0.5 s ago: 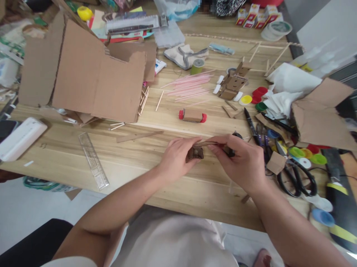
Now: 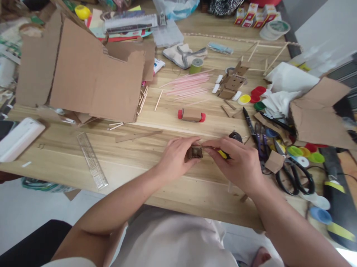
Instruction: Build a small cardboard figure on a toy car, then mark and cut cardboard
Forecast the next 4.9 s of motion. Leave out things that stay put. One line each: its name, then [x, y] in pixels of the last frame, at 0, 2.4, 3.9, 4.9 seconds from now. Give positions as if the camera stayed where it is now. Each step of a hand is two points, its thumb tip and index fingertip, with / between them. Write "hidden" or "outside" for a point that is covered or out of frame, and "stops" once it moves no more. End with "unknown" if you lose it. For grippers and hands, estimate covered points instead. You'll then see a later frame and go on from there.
short wide cardboard strip: [205, 146] [233, 135] [256, 150] hidden
large black scissors: [291, 171] hidden [277, 194] [319, 166]
left hand: [195, 158]/[201, 140] [241, 139]/[226, 138] [287, 164]/[244, 153] [258, 135]/[272, 130]

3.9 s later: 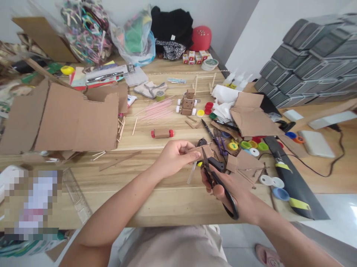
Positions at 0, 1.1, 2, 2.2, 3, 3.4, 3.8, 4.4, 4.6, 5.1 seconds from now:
short wide cardboard strip: [203, 152] hidden hidden hidden [225, 142] stops
small cardboard square lid: hidden hidden [156, 154] [159, 152] [168, 157] [172, 160] [172, 160] stops
black hot glue gun: [212, 159] [212, 159] [201, 152] [228, 139] [186, 153] [188, 156] [185, 158] stops
large black scissors: [216, 182] [255, 154] [248, 154] stops
left hand: [213, 158]/[196, 156] [204, 141]/[213, 135] [162, 153]/[155, 148] [161, 151]/[159, 149] [167, 164]/[173, 154] [164, 164]/[162, 151] [170, 166]/[170, 155] [165, 167]/[170, 154] stops
right hand: [216, 188]/[205, 186] [237, 150]/[257, 162] [211, 158]/[206, 147] [225, 148]/[226, 139] [172, 159]/[184, 156] [176, 158]/[186, 160] [175, 159]/[183, 162] [173, 164]/[175, 157] stops

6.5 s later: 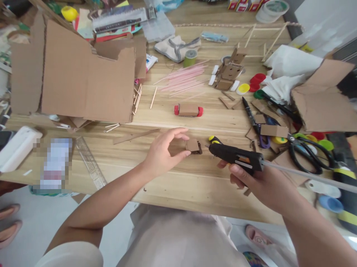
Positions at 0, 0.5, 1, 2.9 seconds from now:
black hot glue gun: [237, 157] [228, 150] [229, 152] [224, 161]
right hand: [227, 162]/[227, 176] [218, 152]/[231, 168] [216, 151]/[234, 168] [211, 166]/[225, 178]

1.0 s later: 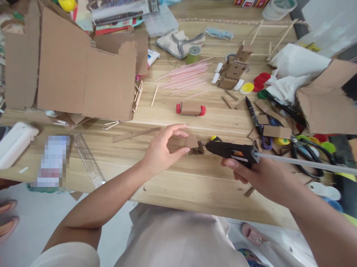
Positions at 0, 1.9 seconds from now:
black hot glue gun: [233, 153] [226, 162]
right hand: [221, 152]/[236, 169] [213, 167]/[227, 179]

